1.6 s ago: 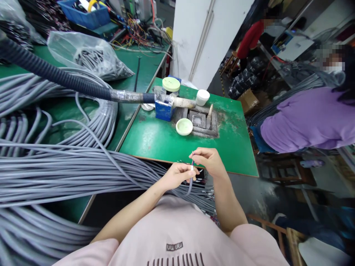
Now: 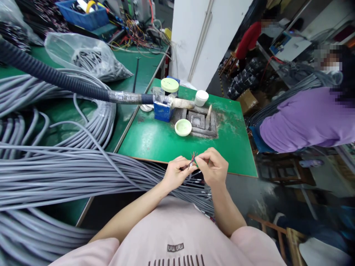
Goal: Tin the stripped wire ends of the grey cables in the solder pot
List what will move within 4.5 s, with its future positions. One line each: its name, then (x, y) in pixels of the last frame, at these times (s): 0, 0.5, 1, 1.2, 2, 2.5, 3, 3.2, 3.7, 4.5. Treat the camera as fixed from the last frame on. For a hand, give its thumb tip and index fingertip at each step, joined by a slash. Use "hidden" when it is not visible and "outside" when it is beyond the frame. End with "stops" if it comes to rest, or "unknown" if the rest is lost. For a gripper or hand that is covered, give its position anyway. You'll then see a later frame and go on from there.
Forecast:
single grey cable: (191, 174) (188, 176) (191, 174) (191, 174) (187, 172) (222, 149) (201, 146) (199, 148) (197, 149) (190, 136)
left hand: (198, 166)/(194, 172) (190, 163)/(191, 165) (195, 164)/(192, 167) (196, 164)/(191, 169) (188, 154)/(189, 156) (203, 235)/(213, 224) (187, 161)/(186, 161) stops
right hand: (199, 157)/(199, 162) (205, 156)/(204, 160) (190, 156)/(190, 157) (189, 154)/(191, 156) (195, 163)/(187, 161) (216, 125)/(215, 116) (191, 117)/(189, 116) (188, 118)/(186, 117) (186, 119)/(184, 120) (207, 103)/(204, 106)

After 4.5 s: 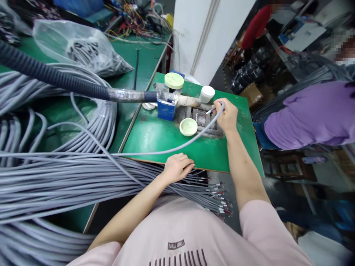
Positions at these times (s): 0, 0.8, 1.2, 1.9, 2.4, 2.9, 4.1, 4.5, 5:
single grey cable: (197, 137) (183, 134) (228, 156) (208, 181) (206, 183) (204, 183) (202, 182) (201, 182) (199, 180)
left hand: (194, 165)/(194, 164) (195, 165)/(194, 164) (206, 216)/(217, 213) (210, 173)/(208, 176) (211, 174)/(202, 179) (210, 175)/(200, 182) (197, 170)/(201, 175) (199, 170)/(201, 177) (195, 167)/(198, 177)
right hand: (216, 102)/(212, 105) (212, 101)/(208, 106) (226, 131)/(223, 125) (206, 183)/(203, 184) (206, 185)/(199, 188) (202, 186)/(199, 190) (200, 184)/(195, 182) (200, 184)/(194, 185) (200, 183)/(195, 185)

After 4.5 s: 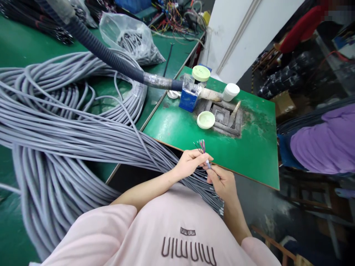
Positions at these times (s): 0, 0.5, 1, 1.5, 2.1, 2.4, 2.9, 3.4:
single grey cable: (210, 168) (208, 166) (208, 167) (209, 169) (218, 178) (224, 197) hidden hidden
left hand: (211, 154)/(211, 163) (208, 151)/(208, 163) (207, 154)/(209, 165) (208, 156)/(210, 166) (216, 171)/(217, 174) (211, 181)/(211, 178) (176, 191)/(176, 190) (171, 176)/(169, 165)
right hand: (209, 170)/(202, 171) (208, 169)/(203, 171) (209, 171)/(204, 172) (208, 172)/(204, 174) (217, 181)/(210, 180) (225, 195)/(223, 199) (180, 154)/(177, 154) unknown

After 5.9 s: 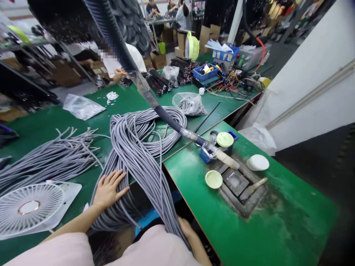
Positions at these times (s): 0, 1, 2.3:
bundle of grey cables: (136, 159) (121, 169) (95, 187)

